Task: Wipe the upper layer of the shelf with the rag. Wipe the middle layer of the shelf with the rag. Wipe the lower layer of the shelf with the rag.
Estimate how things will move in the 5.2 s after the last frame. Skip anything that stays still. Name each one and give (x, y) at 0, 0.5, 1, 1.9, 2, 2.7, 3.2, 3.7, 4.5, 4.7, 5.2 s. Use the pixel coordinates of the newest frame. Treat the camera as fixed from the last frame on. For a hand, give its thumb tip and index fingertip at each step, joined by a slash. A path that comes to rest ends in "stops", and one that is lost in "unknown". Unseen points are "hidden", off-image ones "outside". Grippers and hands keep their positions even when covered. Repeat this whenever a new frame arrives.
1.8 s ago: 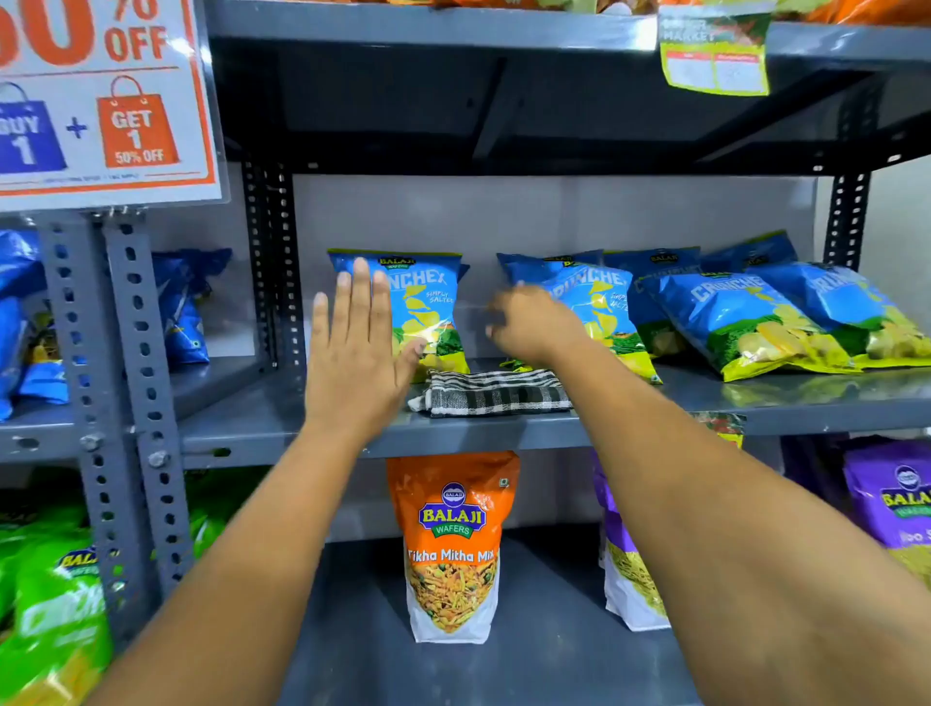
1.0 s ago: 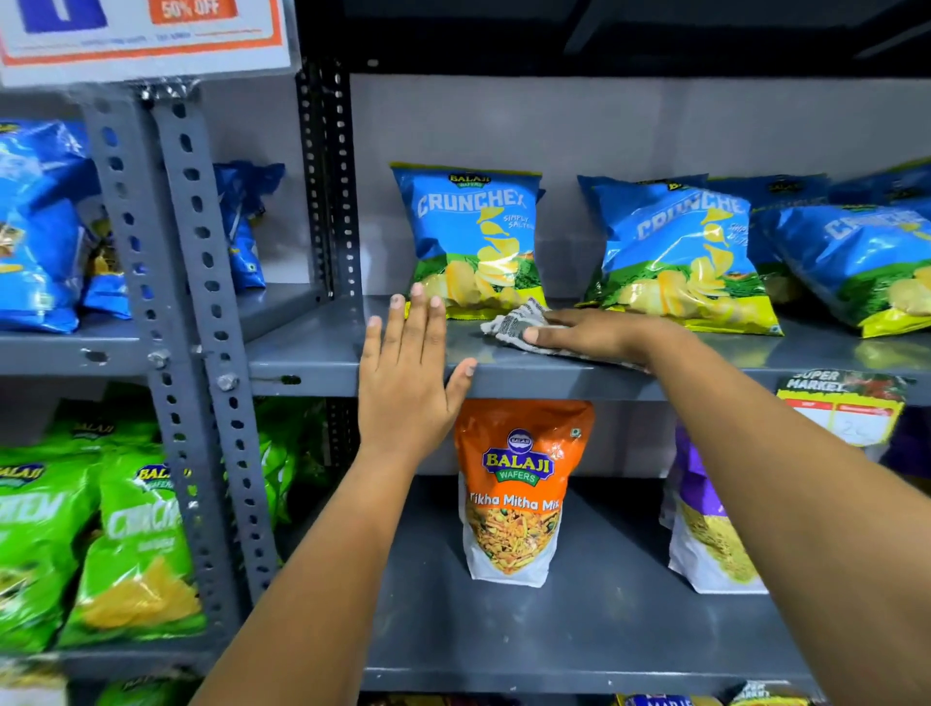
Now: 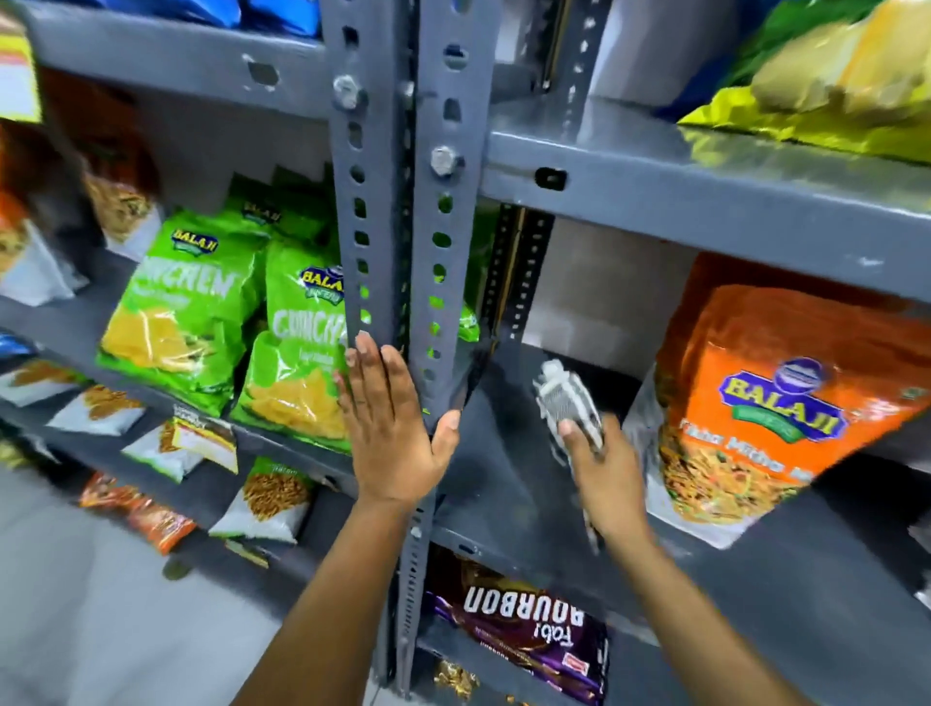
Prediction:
black and white checkered rag: (570, 415) (541, 375) (536, 379) (533, 447) (550, 437) (528, 475) (537, 499) (725, 626) (820, 477) (832, 480) (851, 567)
left hand: (449, 396)/(378, 339) (451, 404)/(383, 348) (449, 403)/(380, 353) (449, 402)/(382, 353) (451, 401)/(381, 352) (450, 404)/(378, 354) (459, 396)/(395, 345) (578, 540)/(525, 479) (640, 530)/(603, 484) stops
right hand: (566, 421)/(569, 429) (529, 403)/(541, 382) (537, 406)/(544, 405) (512, 431)/(503, 419) (498, 443)/(495, 425) (459, 507)/(455, 479) (482, 523)/(473, 497) (646, 645)/(626, 585) (821, 503)/(787, 467) (753, 477)/(757, 452) (805, 577)/(773, 538)

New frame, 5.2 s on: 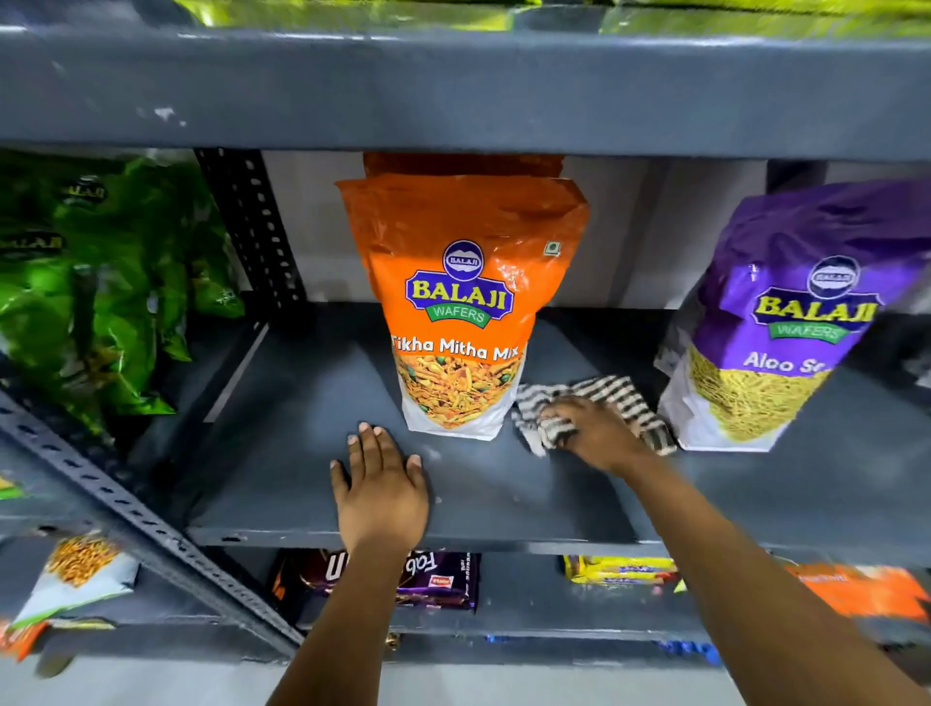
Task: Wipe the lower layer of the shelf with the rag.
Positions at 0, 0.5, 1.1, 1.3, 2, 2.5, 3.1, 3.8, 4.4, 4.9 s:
black and white checkered rag: (594, 412) (583, 375) (593, 397) (586, 423) (613, 499) (619, 501) (918, 505) (808, 336) (869, 431) (900, 455)
left hand: (406, 452)/(373, 422) (405, 453)/(373, 423) (406, 453)/(372, 423) (407, 453)/(373, 422) (407, 456)/(374, 425) (405, 461)/(375, 436) (652, 476)/(617, 453) (664, 465)/(625, 453) (680, 460)/(626, 446) (663, 460)/(626, 439)
right hand: (561, 435)/(539, 410) (529, 398)/(530, 370) (545, 420)/(541, 394) (544, 457)/(541, 423) (546, 510)/(549, 481) (577, 507)/(579, 469) (873, 506)/(852, 478) (759, 354)/(750, 331) (849, 463)/(842, 458) (862, 497)/(837, 433)

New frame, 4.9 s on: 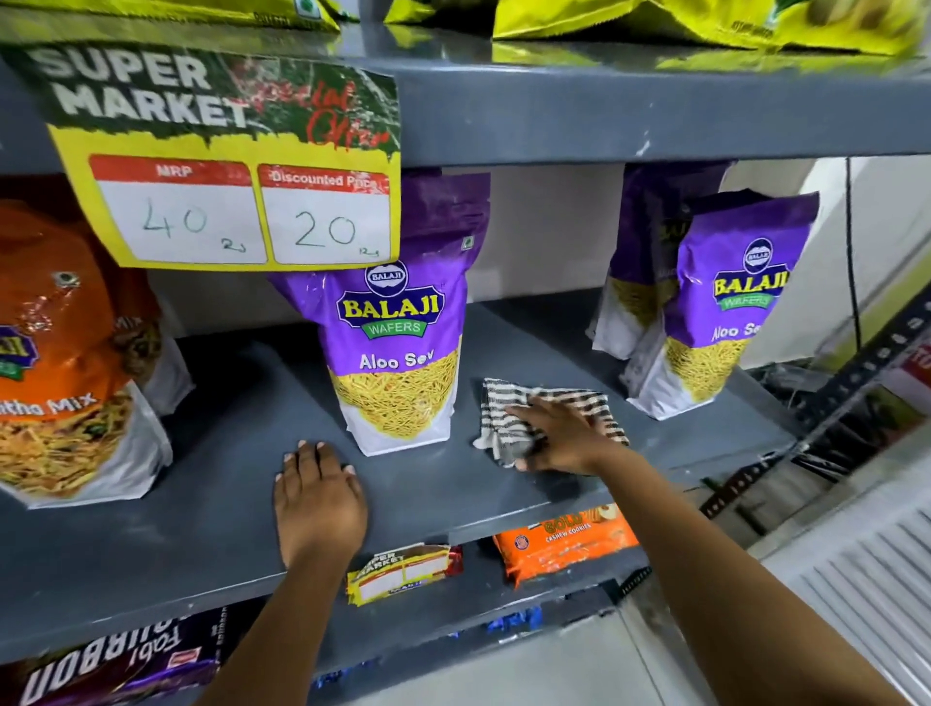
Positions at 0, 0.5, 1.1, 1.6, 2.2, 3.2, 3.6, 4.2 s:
black and white checkered rag: (550, 419) (528, 422) (555, 463) (645, 441) (575, 408) (555, 490) (305, 549) outside
left hand: (341, 473)/(317, 458) (340, 472)/(317, 453) (351, 481)/(342, 435) (356, 477)/(343, 444) (348, 475)/(339, 437) (296, 505)/(286, 479) outside outside
right hand: (522, 465)/(510, 409) (492, 448)/(496, 410) (522, 454)/(540, 444) (649, 470)/(661, 469) (584, 447)/(583, 405) (527, 527)/(513, 491) (264, 584)/(254, 540) outside

